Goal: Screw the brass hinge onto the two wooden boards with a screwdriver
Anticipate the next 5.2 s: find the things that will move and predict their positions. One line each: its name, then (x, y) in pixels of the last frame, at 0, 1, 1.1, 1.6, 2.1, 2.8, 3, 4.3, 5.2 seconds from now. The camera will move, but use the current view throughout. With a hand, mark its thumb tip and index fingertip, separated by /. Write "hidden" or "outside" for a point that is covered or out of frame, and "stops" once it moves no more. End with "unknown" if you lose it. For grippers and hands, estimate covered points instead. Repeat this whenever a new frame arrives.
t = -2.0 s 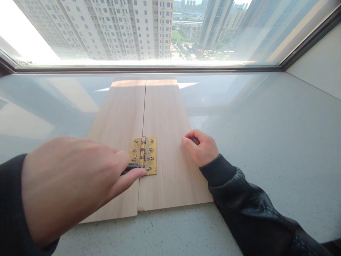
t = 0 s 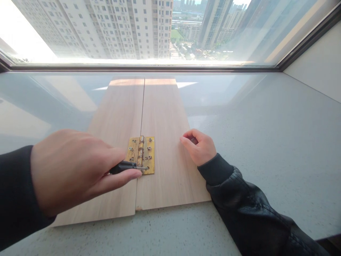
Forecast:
black-handled screwdriver: (127, 166) (131, 174) (130, 169) (140, 172) (116, 157) (164, 138) (155, 145) (148, 145) (142, 149)
left hand: (134, 170)/(102, 173) (136, 177)/(116, 171) (135, 172)/(108, 171) (132, 176)/(117, 180) (111, 165)/(103, 162) (113, 122)/(117, 128) (111, 121)/(110, 139) stops
right hand: (182, 139)/(183, 141) (182, 139)/(183, 142) (182, 139)/(183, 142) (182, 139)/(183, 142) (183, 138)/(184, 140) (171, 128)/(164, 135) (160, 138)/(157, 142) (158, 143)/(143, 138) (144, 157)/(144, 149)

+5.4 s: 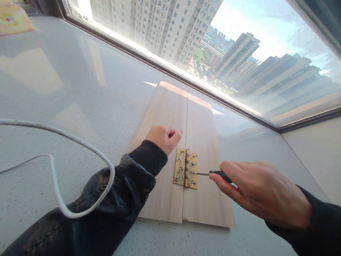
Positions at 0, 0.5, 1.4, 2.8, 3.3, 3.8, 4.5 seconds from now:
black-handled screwdriver: (217, 175) (207, 177) (206, 176) (215, 176) (209, 178) (206, 177) (200, 174)
right hand: (214, 180)/(230, 186) (222, 179)/(222, 188) (212, 185)/(221, 192) (215, 195)/(210, 189) (213, 188)/(227, 194) (207, 196)/(228, 196) (197, 168)/(214, 180)

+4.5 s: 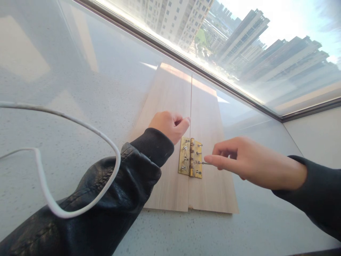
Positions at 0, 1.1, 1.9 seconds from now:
black-handled screwdriver: (208, 164) (220, 150) (233, 148)
left hand: (189, 119)/(180, 133) (190, 122)/(178, 132) (176, 113)/(169, 116)
right hand: (206, 157)/(224, 169) (225, 145)/(223, 150) (231, 148)/(226, 144)

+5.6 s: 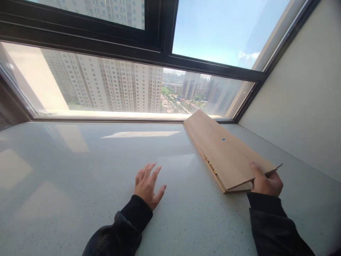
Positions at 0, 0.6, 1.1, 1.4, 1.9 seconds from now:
two wooden boards joined by a brass hinge: hidden hidden (210, 148) (219, 150) (225, 154)
left hand: (161, 184)/(160, 168) (150, 185)/(153, 175) stops

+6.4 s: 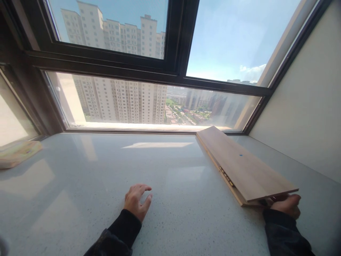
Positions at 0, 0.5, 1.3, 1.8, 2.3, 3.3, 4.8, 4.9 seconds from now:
two wooden boards joined by a brass hinge: (241, 167) (239, 166) (218, 172) (215, 182) (204, 206) (166, 205) stops
left hand: (148, 193)/(150, 191) (149, 192)/(151, 191) (150, 193)/(151, 191) (159, 195)/(159, 192) (162, 202)/(157, 186) (142, 201)/(141, 202) (148, 185)/(145, 172) (148, 185)/(145, 172)

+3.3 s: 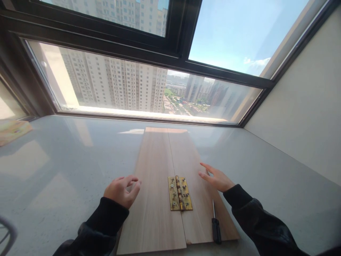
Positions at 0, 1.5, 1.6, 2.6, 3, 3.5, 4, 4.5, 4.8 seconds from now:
black-handled screwdriver: (216, 225) (216, 225) (216, 225) (216, 225) (216, 225) (195, 209) (182, 184) (185, 175) (192, 167)
left hand: (138, 182)/(137, 183) (145, 169)/(142, 157) stops
right hand: (200, 172)/(200, 164) (182, 181)/(181, 167) (182, 180)/(181, 167) (182, 179)/(181, 166) (196, 213)/(190, 208) (191, 215)/(194, 208) (190, 197)/(182, 185) (187, 180)/(182, 176) (192, 167)/(190, 168)

